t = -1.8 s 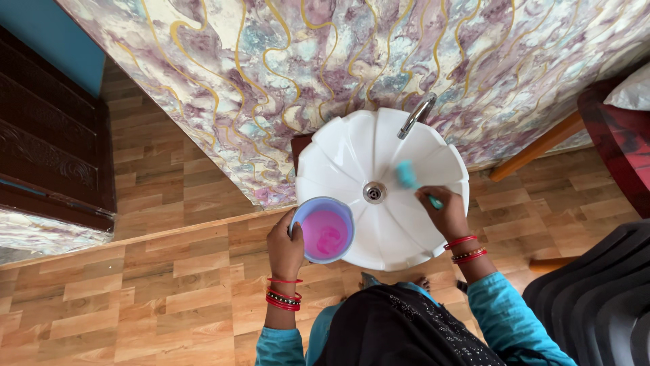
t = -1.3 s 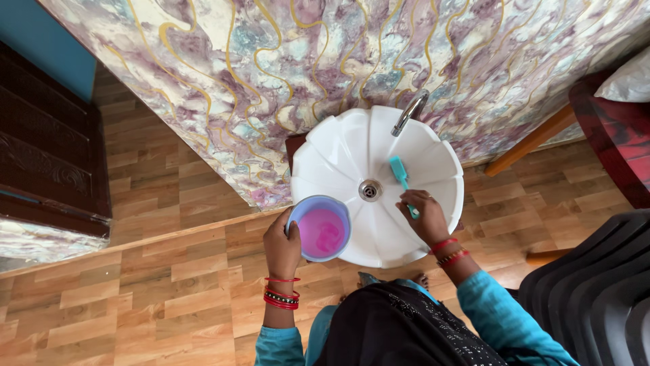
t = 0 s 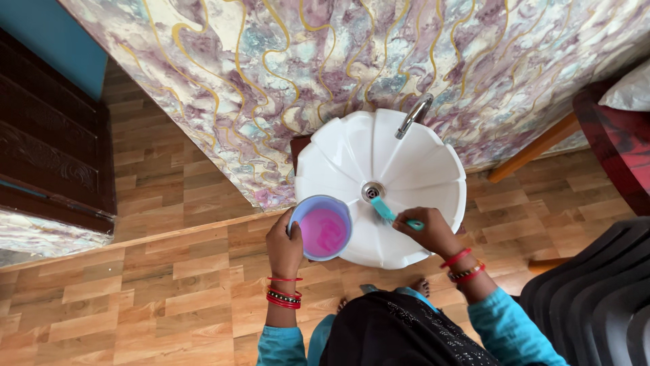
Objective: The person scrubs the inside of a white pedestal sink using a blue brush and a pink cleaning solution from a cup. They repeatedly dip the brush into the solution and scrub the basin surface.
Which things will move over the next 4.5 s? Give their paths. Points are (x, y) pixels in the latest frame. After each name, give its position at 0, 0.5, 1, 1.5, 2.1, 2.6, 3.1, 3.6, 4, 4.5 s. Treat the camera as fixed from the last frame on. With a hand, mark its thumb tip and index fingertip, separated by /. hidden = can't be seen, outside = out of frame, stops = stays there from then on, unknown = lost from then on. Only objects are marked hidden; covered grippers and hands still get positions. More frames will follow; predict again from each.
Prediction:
turquoise scrub brush: (393, 217) (401, 218) (397, 219) (398, 217) (402, 228) (400, 225) (391, 216) (390, 205) stops
right hand: (396, 227)/(400, 224) (407, 228)/(411, 223) (401, 228)/(403, 225) (406, 224)/(407, 221) (406, 238)/(409, 235) (406, 233)/(408, 231) (390, 232)/(394, 229) (397, 215)/(398, 212) (389, 213)/(392, 211) (387, 220)/(390, 215)

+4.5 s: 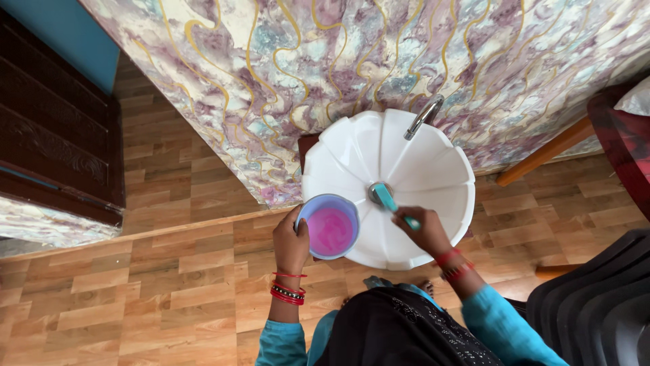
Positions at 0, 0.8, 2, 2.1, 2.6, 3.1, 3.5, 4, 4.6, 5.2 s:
turquoise scrub brush: (395, 207) (398, 216) (383, 241) (381, 226) (389, 235) (402, 245) (410, 225) (415, 215) (410, 222) (415, 225)
right hand: (394, 221)/(397, 216) (403, 227)/(405, 223) (390, 256)/(391, 251) (385, 239)/(386, 233) (394, 250)/(396, 243) (402, 263)/(407, 259) (407, 238)/(409, 234) (404, 236)/(412, 234) (414, 233)/(416, 228) (413, 237)/(416, 234)

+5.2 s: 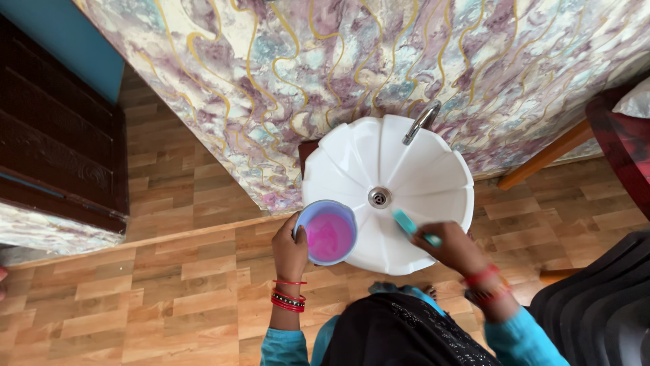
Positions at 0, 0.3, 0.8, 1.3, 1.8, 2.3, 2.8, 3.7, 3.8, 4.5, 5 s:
turquoise scrub brush: (414, 230) (405, 206) (418, 211) (425, 221) (431, 225) (437, 219) (435, 217) (408, 196) (411, 200) (434, 214) (424, 196)
right hand: (413, 242)/(415, 238) (403, 221)/(406, 216) (411, 229)/(416, 223) (421, 235)/(425, 232) (431, 238)/(434, 233) (432, 234)/(437, 230) (428, 233)/(431, 227) (401, 215)/(404, 209) (406, 217)/(410, 211) (429, 228)/(435, 223) (424, 215)/(425, 210)

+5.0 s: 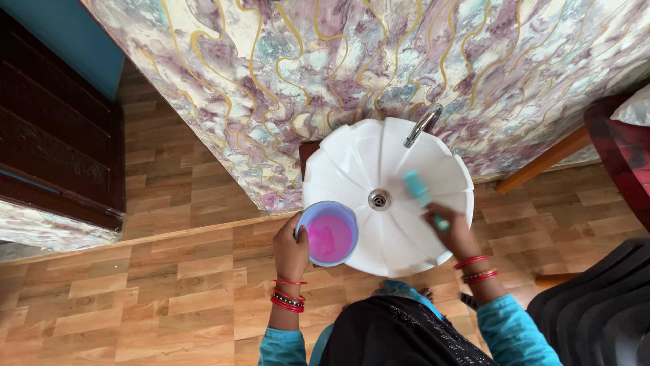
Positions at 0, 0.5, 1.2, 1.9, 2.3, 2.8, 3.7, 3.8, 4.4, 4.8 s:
turquoise scrub brush: (425, 199) (435, 191) (400, 212) (443, 189) (403, 216) (398, 223) (448, 205) (423, 217) (412, 220) (447, 207)
right hand: (424, 217)/(426, 213) (431, 215)/(432, 211) (401, 234)/(404, 230) (440, 213)/(441, 208) (404, 238)/(407, 235) (400, 245)/(404, 242) (448, 227)/(451, 221) (422, 239)/(422, 234) (416, 239)/(417, 233) (448, 225)/(451, 217)

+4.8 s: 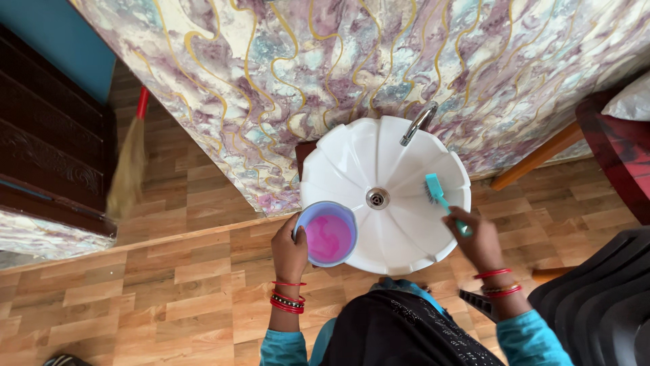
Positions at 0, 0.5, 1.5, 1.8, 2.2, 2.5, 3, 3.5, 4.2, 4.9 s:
turquoise scrub brush: (444, 203) (443, 199) (443, 194) (401, 219) (439, 200) (401, 218) (391, 223) (392, 224) (412, 213) (446, 195)
right hand: (445, 222)/(448, 214) (443, 217)/(448, 209) (440, 214)/(443, 209) (410, 238)/(411, 233) (434, 228)/(434, 223) (406, 238)/(406, 233) (398, 242)/(399, 234) (398, 244)/(400, 239) (415, 232)/(415, 226) (443, 217)/(444, 213)

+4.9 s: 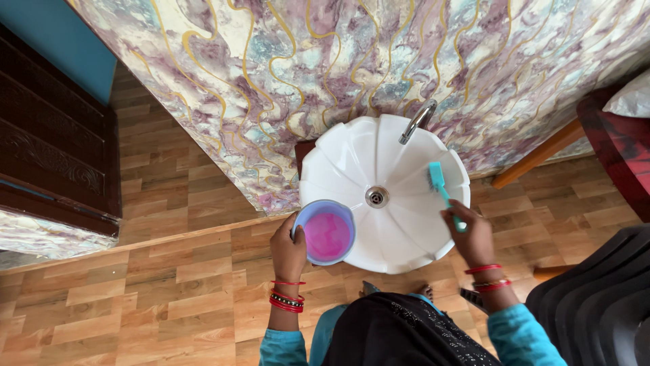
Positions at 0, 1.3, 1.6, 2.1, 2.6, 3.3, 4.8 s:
turquoise scrub brush: (444, 194) (429, 206) (420, 203) (400, 216) (394, 219) (441, 193) (394, 220)
right hand: (441, 216)/(442, 212) (432, 226)/(434, 217) (423, 223)/(424, 217) (405, 232)/(406, 227) (398, 239)/(401, 234) (438, 217)/(439, 211) (398, 241)/(401, 237)

